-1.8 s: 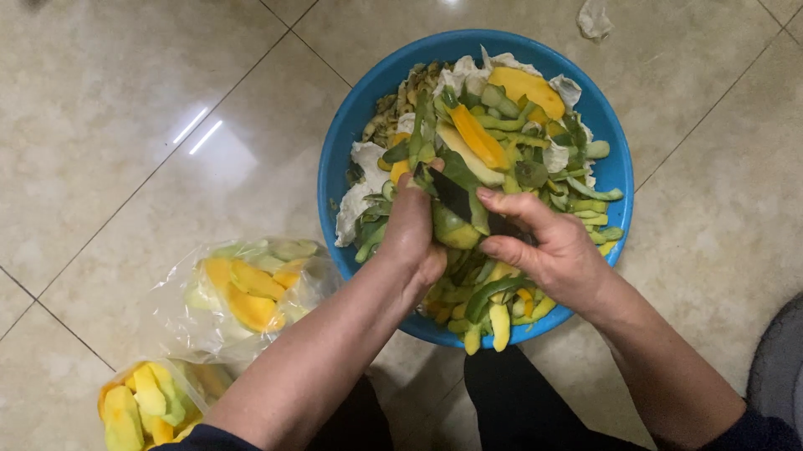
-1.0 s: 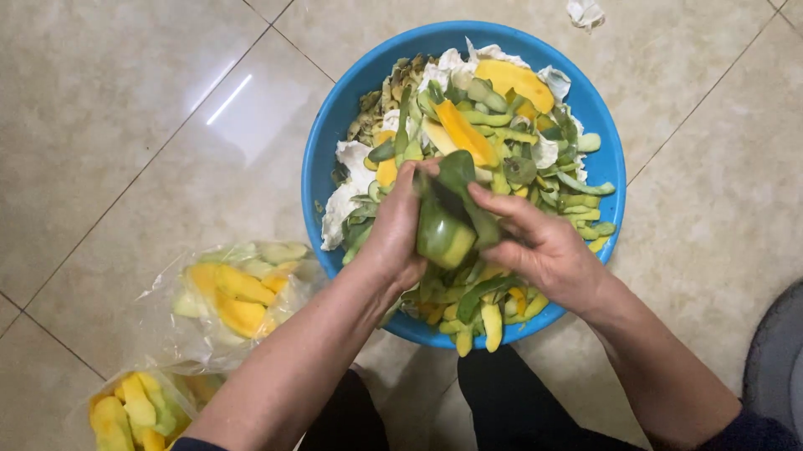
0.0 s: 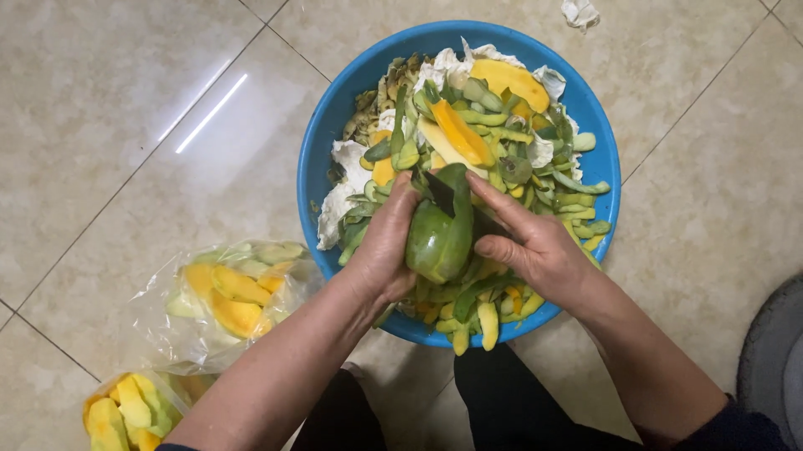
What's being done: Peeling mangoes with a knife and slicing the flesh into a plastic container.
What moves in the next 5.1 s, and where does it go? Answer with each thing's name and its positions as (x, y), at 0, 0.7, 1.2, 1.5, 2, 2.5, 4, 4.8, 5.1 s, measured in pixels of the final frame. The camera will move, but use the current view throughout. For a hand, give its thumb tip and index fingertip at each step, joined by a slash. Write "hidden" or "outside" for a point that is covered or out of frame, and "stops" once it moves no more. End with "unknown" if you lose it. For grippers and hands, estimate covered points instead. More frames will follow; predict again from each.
green-yellow mango: (440, 236) (468, 277) (419, 207) (418, 195) (428, 194) (434, 188) (465, 256) (423, 196) (418, 194)
dark-bladed knife: (483, 220) (498, 165) (548, 172) (476, 257) (471, 244) (471, 231) (514, 198) (484, 266) (483, 258)
left hand: (421, 172)/(428, 179) (467, 232)/(478, 221) (401, 176)/(432, 179) (395, 162)/(428, 168) (400, 164)/(421, 170) (410, 163)/(428, 162) (463, 225)/(486, 208) (399, 170)/(436, 172) (392, 170)/(423, 170)
right hand: (472, 249)/(468, 178) (506, 192)/(498, 148) (541, 212)/(561, 127) (465, 295)/(461, 205) (463, 265)/(461, 193) (452, 261)/(458, 175) (513, 178)/(489, 144) (475, 303)/(471, 214) (477, 291)/(476, 213)

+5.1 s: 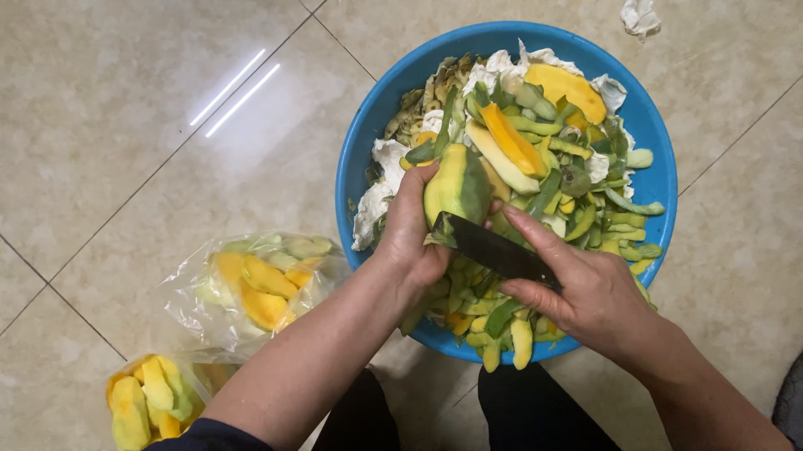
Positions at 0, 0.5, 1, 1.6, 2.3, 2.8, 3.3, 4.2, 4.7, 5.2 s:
green-yellow mango: (457, 190) (466, 199) (466, 211) (525, 297) (455, 198) (472, 209) (475, 206) (468, 203) (483, 211) (486, 223)
dark-bladed knife: (521, 262) (512, 224) (517, 227) (557, 179) (521, 277) (509, 246) (527, 278) (531, 272) (509, 234) (505, 214)
left hand: (432, 164)/(462, 166) (434, 168)/(450, 150) (445, 183)/(463, 154) (524, 264)/(559, 242) (435, 179)/(448, 157) (455, 190)/(467, 167) (452, 167)/(486, 178) (449, 174)/(471, 177) (477, 189)/(474, 166) (473, 204)/(474, 174)
right hand: (512, 295)/(517, 214) (497, 251)/(503, 181) (515, 253)/(514, 185) (557, 169)/(518, 164) (510, 312)/(522, 223) (495, 276)/(506, 191) (530, 312)/(539, 227) (517, 293)/(529, 220) (515, 257)/(514, 184) (508, 245)/(514, 180)

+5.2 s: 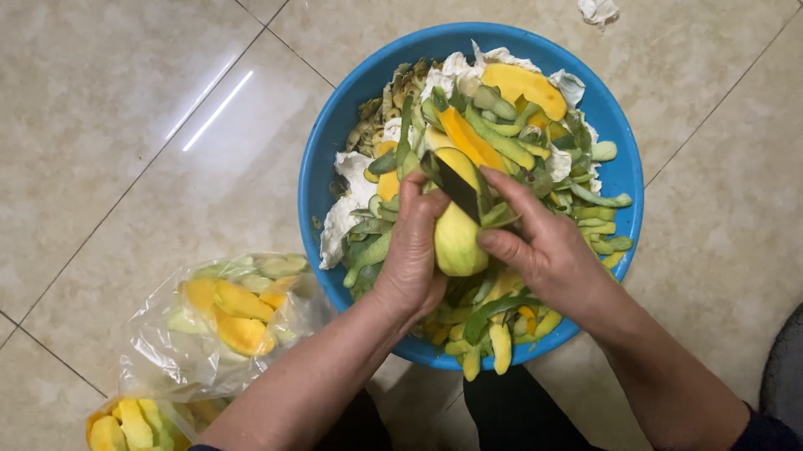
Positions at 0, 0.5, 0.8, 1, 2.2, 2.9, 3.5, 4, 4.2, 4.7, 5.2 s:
green-yellow mango: (459, 219) (451, 232) (449, 242) (457, 273) (425, 203) (437, 206) (467, 233) (458, 231) (447, 218) (438, 209) (455, 224)
dark-bladed knife: (477, 208) (469, 206) (484, 209) (534, 267) (489, 277) (482, 239) (565, 270) (505, 242) (540, 228) (505, 284) (492, 226)
left hand: (443, 201)/(445, 170) (432, 209)/(433, 193) (436, 214)/(448, 198) (452, 236)/(464, 226) (401, 173)/(429, 179) (424, 182)/(423, 179) (450, 201)/(462, 198) (443, 199)/(446, 196) (430, 186)/(440, 186) (412, 180)/(441, 183) (431, 202)/(444, 187)
right hand: (481, 240)/(484, 173) (485, 247)/(483, 181) (502, 255)/(494, 192) (517, 228)/(480, 188) (484, 306)/(488, 227) (469, 257)/(474, 185) (531, 246)/(527, 185) (493, 265)/(506, 184) (541, 245)/(535, 181) (496, 315)/(505, 229) (487, 255)/(489, 186)

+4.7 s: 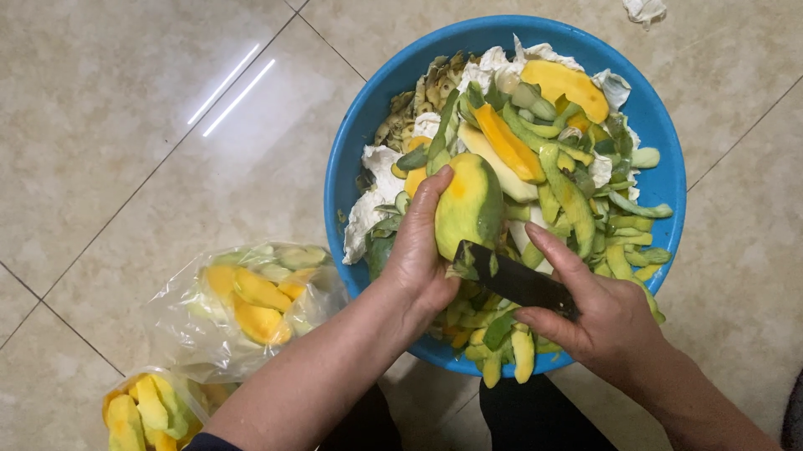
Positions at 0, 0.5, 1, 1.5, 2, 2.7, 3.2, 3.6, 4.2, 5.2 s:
green-yellow mango: (468, 208) (486, 225) (488, 241) (502, 283) (482, 270) (453, 212) (475, 238) (465, 225) (483, 254) (463, 266)
dark-bladed knife: (533, 289) (527, 229) (527, 228) (551, 231) (578, 250) (517, 288) (512, 240) (531, 282) (524, 234) (535, 274)
left hand: (444, 176)/(472, 180) (463, 201)/(475, 185) (473, 206)/(483, 201) (507, 252)/(530, 220) (482, 234)/(521, 202) (433, 181)/(461, 183) (460, 199)/(458, 205) (451, 192)/(462, 187) (478, 226)/(481, 211) (474, 278)/(481, 229)
right hand: (521, 321)/(536, 232) (521, 261)/(524, 187) (528, 254)/(519, 190) (566, 224)/(502, 222) (590, 226)/(522, 206) (508, 321)/(516, 233) (502, 261)/(504, 188) (532, 315)/(528, 226) (523, 246)/(509, 185) (525, 312)/(522, 229)

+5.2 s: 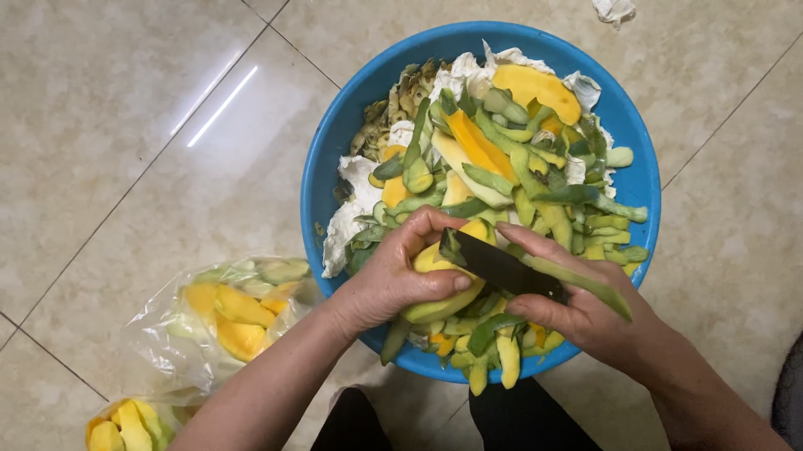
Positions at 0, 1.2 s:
green-yellow mango: (448, 273) (472, 309)
left hand: (458, 285)/(464, 235) (470, 330)/(479, 274)
right hand: (513, 317)/(505, 233) (526, 258)/(479, 221)

